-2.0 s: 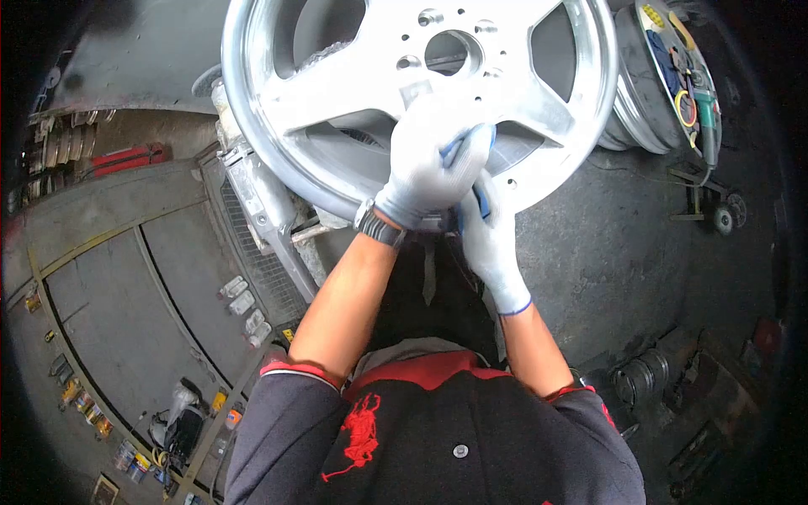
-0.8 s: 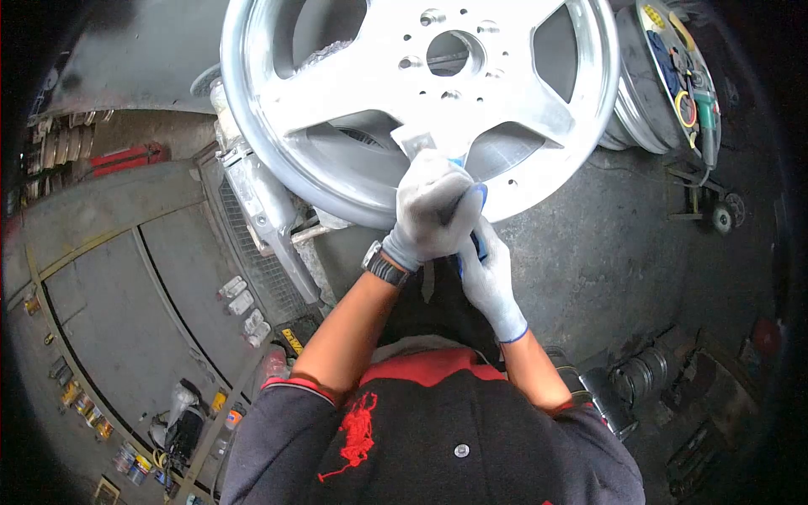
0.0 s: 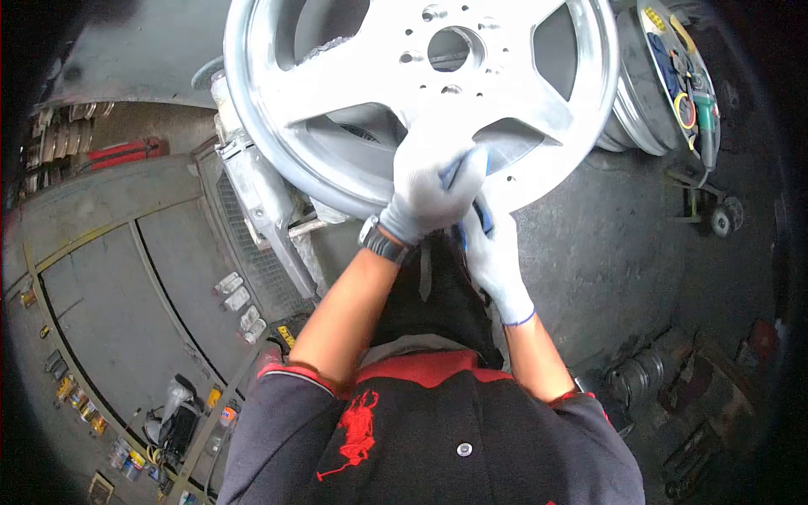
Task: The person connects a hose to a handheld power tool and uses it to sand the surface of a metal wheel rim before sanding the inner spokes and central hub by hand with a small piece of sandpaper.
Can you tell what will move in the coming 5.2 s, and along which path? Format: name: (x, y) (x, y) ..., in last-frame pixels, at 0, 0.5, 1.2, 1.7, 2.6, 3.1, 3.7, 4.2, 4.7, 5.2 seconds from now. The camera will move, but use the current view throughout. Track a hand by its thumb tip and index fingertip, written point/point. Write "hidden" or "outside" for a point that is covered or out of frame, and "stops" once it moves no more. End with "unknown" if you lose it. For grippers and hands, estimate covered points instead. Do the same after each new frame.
handheld pneumatic sander with hose: (451, 179) (448, 192) (455, 193) (459, 163) (458, 160) (452, 196) (454, 212) (459, 195) (456, 188) (453, 202)
left hand: (467, 150)/(477, 142) (475, 173)/(474, 169) (487, 172)/(485, 170) (493, 133)/(491, 132) (492, 128)/(493, 129) (478, 176)/(477, 179) (474, 197)/(481, 197) (485, 175)/(486, 165) (466, 165)/(469, 159) (465, 193)/(466, 190)
right hand: (464, 201)/(463, 172) (461, 215)/(463, 189) (469, 211)/(466, 192) (470, 187)/(463, 160) (467, 186)/(463, 158) (462, 219)/(460, 194) (465, 236)/(467, 208) (465, 213)/(463, 193) (460, 214)/(464, 196) (460, 228)/(471, 205)

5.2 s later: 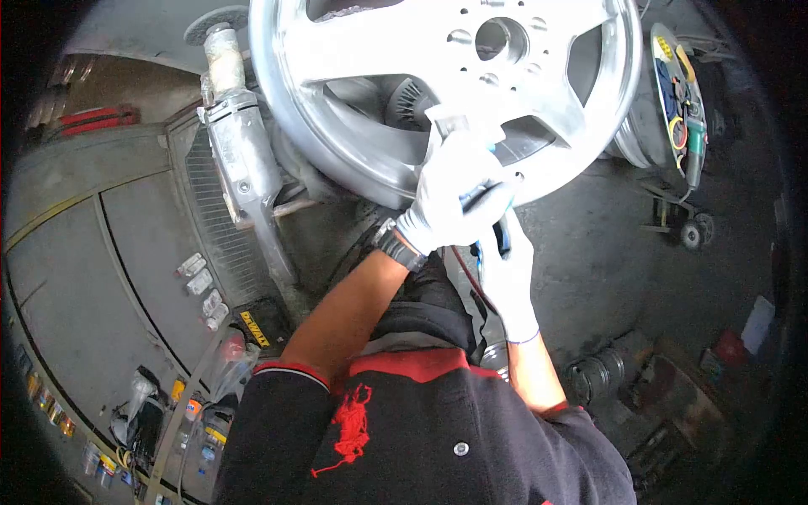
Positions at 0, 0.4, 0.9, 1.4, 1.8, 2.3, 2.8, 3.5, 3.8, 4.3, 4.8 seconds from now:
handheld pneumatic sander with hose: (477, 192) (473, 152) (478, 149) (486, 146) (490, 148) (480, 144) (474, 158) (473, 173) (464, 160) (450, 162) (477, 157)
left hand: (498, 185)/(500, 181) (499, 142)/(490, 134) (496, 136)/(497, 123) (500, 133)/(506, 117) (508, 138)/(511, 127) (488, 133)/(499, 133) (481, 150)/(489, 143) (478, 155)/(483, 150) (462, 169)/(465, 141) (441, 174)/(424, 133) (478, 170)/(467, 125)
right hand: (479, 219)/(487, 196) (477, 186)/(486, 159) (488, 183)/(494, 159) (497, 173)/(502, 145) (501, 181)/(501, 157) (498, 175)/(502, 141) (490, 188)/(497, 154) (482, 214)/(497, 179) (475, 204)/(485, 166) (462, 205)/(479, 168) (488, 193)/(494, 163)

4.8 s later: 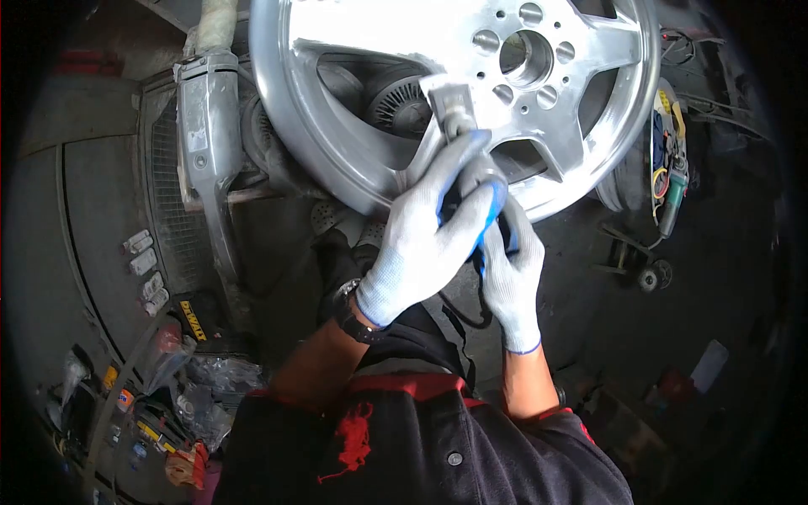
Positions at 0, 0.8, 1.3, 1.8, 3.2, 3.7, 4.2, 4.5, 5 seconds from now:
handheld pneumatic sander with hose: (477, 172) (468, 185) (441, 198) (444, 178) (471, 179) (479, 178) (484, 183) (490, 139) (496, 138)
left hand: (480, 186)/(475, 134) (469, 198)/(481, 157) (424, 184)/(453, 169) (439, 174)/(455, 138) (481, 186)/(484, 152) (491, 186)/(489, 153) (498, 182)/(495, 153) (523, 146)/(505, 113) (529, 145)/(514, 112)
right hand: (481, 214)/(490, 182) (465, 234)/(474, 207) (422, 243)/(444, 223) (432, 220)/(459, 190) (470, 223)/(478, 197) (485, 215)/(483, 193) (489, 218)/(490, 193) (508, 180)/(505, 154) (513, 177)/(510, 151)

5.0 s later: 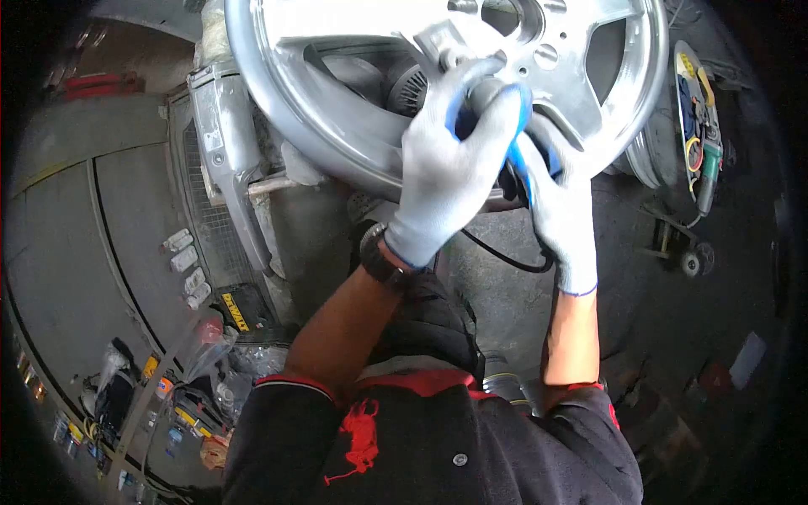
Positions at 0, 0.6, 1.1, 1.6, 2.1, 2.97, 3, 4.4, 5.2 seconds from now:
handheld pneumatic sander with hose: (486, 101) (489, 148) (485, 146) (491, 130) (493, 103) (479, 110) (482, 101) (487, 118) (481, 164)
left hand: (516, 101)/(499, 71) (507, 156)/(497, 122) (512, 153)/(496, 129) (518, 134)/(499, 106) (523, 112)/(512, 80) (500, 112)/(485, 76) (501, 106)/(485, 69) (517, 121)/(493, 94) (505, 170)/(487, 134)
right hand: (510, 140)/(509, 115) (504, 189)/(503, 164) (498, 186)/(494, 165) (509, 170)/(506, 147) (509, 139)/(511, 115) (492, 152)/(495, 128) (492, 147)/(496, 125) (500, 158)/(504, 134) (491, 199)/(492, 171)

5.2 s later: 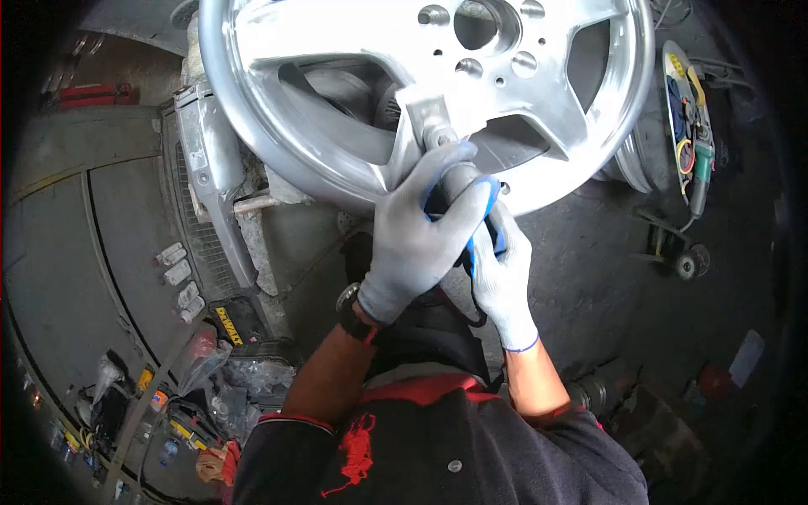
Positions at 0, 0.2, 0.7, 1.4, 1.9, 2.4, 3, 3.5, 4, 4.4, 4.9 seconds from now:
handheld pneumatic sander with hose: (457, 179) (462, 114) (450, 107) (447, 136) (462, 123) (466, 119) (479, 118) (467, 181) (484, 169) (477, 163) (472, 149)
left hand: (480, 185)/(462, 148) (500, 132)/(485, 99) (479, 122)/(473, 89) (465, 142)/(460, 107) (487, 129)/(477, 97) (497, 139)/(492, 99) (514, 146)/(511, 103) (481, 184)/(466, 147) (500, 175)/(480, 143) (498, 170)/(472, 130) (496, 155)/(469, 118)
right hand: (468, 215)/(470, 186) (475, 160)/(477, 136) (457, 155)/(459, 129) (454, 184)/(460, 155) (474, 166)/(471, 142) (466, 167)/(472, 139) (481, 165)/(512, 123) (470, 220)/(485, 181) (483, 205)/(501, 168) (479, 205)/(494, 165) (470, 191)/(487, 151)

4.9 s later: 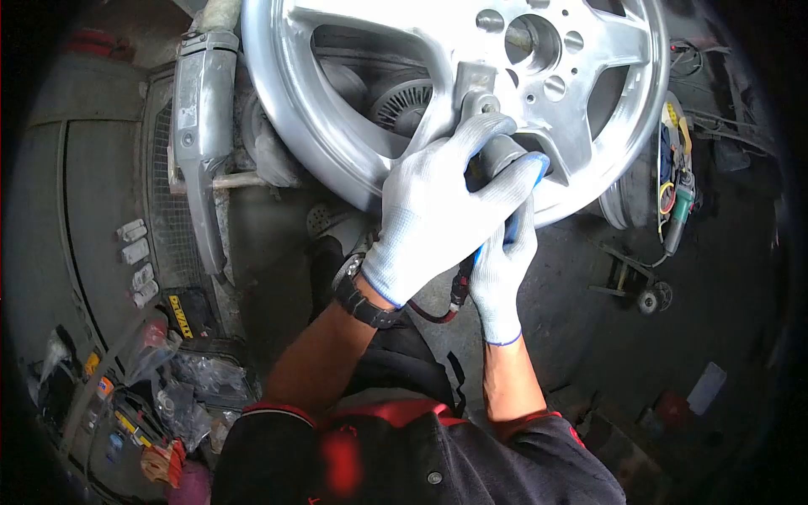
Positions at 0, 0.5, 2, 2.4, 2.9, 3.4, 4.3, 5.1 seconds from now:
handheld pneumatic sander with hose: (499, 157) (505, 119) (472, 144) (468, 140) (466, 125) (468, 90) (507, 37) (473, 43)
left hand: (534, 165)/(510, 124) (542, 136)/(509, 98) (499, 143)/(484, 112) (490, 135)/(484, 107) (500, 130)/(483, 100) (497, 96)/(486, 62) (537, 59)/(536, 28) (519, 39)/(507, 26)
right hand: (484, 199)/(504, 163) (490, 167)/(509, 132) (470, 191)/(492, 143) (462, 191)/(490, 141) (463, 179)/(483, 130) (467, 145)/(491, 103) (495, 86)/(515, 63) (478, 99)/(510, 61)

